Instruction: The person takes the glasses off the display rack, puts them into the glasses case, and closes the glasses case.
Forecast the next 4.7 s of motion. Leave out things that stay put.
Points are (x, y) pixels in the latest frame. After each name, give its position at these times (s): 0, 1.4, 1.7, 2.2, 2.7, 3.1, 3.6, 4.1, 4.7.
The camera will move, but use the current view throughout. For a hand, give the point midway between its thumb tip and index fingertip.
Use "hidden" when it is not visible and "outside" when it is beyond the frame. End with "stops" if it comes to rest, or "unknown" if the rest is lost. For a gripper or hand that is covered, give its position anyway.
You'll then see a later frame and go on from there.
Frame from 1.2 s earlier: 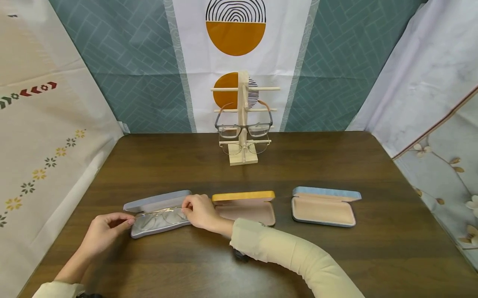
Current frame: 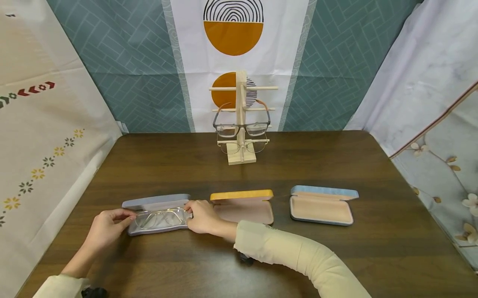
left hand: (133, 218) (119, 203) (123, 201) (123, 202) (123, 206) (123, 209) (123, 213) (125, 215) (127, 220)
right hand: (184, 215) (182, 194) (180, 194) (177, 194) (176, 199) (176, 202) (176, 205) (177, 206) (180, 209)

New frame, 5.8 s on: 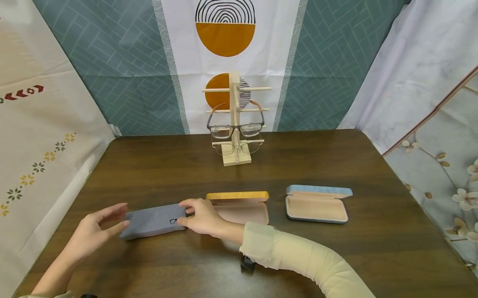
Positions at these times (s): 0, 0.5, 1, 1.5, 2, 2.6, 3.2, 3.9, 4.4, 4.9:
left hand: (126, 214) (133, 207) (142, 200) (157, 189) (171, 177) (184, 162) (190, 145) (198, 124) (204, 117) (206, 118)
right hand: (175, 214) (179, 212) (189, 204) (202, 190) (214, 179) (230, 168) (255, 146) (263, 124) (260, 118) (260, 116)

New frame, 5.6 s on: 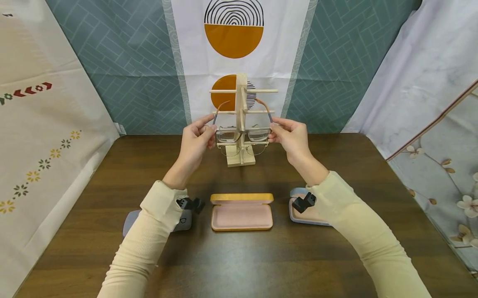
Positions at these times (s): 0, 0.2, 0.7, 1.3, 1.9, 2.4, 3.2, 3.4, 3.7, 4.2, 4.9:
dark-framed glasses with orange temples: (243, 132) (243, 135) (242, 140) (241, 146) (241, 154) (241, 162) (242, 173) (241, 176) (242, 180) (243, 186) (244, 190)
left hand: (213, 120) (213, 121) (212, 128) (209, 134) (209, 142) (208, 148) (209, 159) (208, 162) (210, 166) (212, 173) (214, 176)
right hand: (269, 122) (269, 123) (270, 128) (269, 133) (270, 140) (271, 146) (270, 159) (270, 162) (272, 167) (272, 173) unknown

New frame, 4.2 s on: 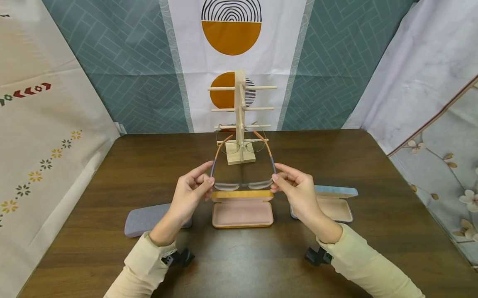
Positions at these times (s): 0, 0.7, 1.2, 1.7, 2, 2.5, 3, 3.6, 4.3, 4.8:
left hand: (211, 171) (214, 174) (216, 174) (217, 176) (217, 177) (221, 180) (221, 183) (222, 185) stops

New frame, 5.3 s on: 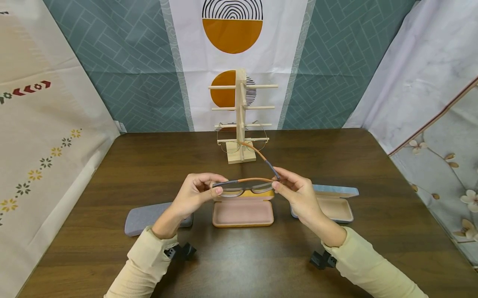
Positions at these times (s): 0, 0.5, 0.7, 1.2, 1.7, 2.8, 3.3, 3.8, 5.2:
dark-framed glasses with orange temples: (246, 188) (246, 188) (246, 189) (244, 188) (244, 188) (244, 188) (243, 190) (244, 197) (245, 210)
left hand: (222, 186) (222, 186) (221, 186) (221, 185) (220, 184) (215, 181) (214, 187) (215, 195) (217, 209)
right hand: (271, 176) (270, 177) (269, 178) (268, 179) (267, 181) (266, 183) (265, 187) (267, 192) (268, 208)

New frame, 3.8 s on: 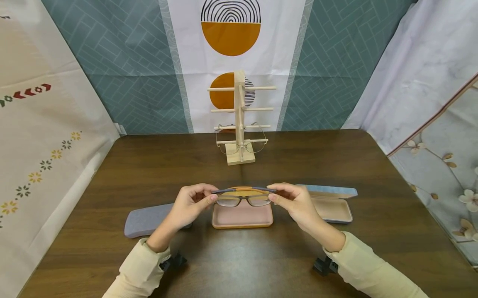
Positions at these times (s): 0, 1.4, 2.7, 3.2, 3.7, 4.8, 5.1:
dark-framed glasses with orange temples: (243, 198) (244, 211) stops
left hand: (214, 196) (216, 210) (216, 212) (218, 214) (218, 213) (209, 201) (210, 193)
right hand: (267, 193) (267, 209) (266, 211) (265, 213) (264, 212) (271, 197) (269, 193)

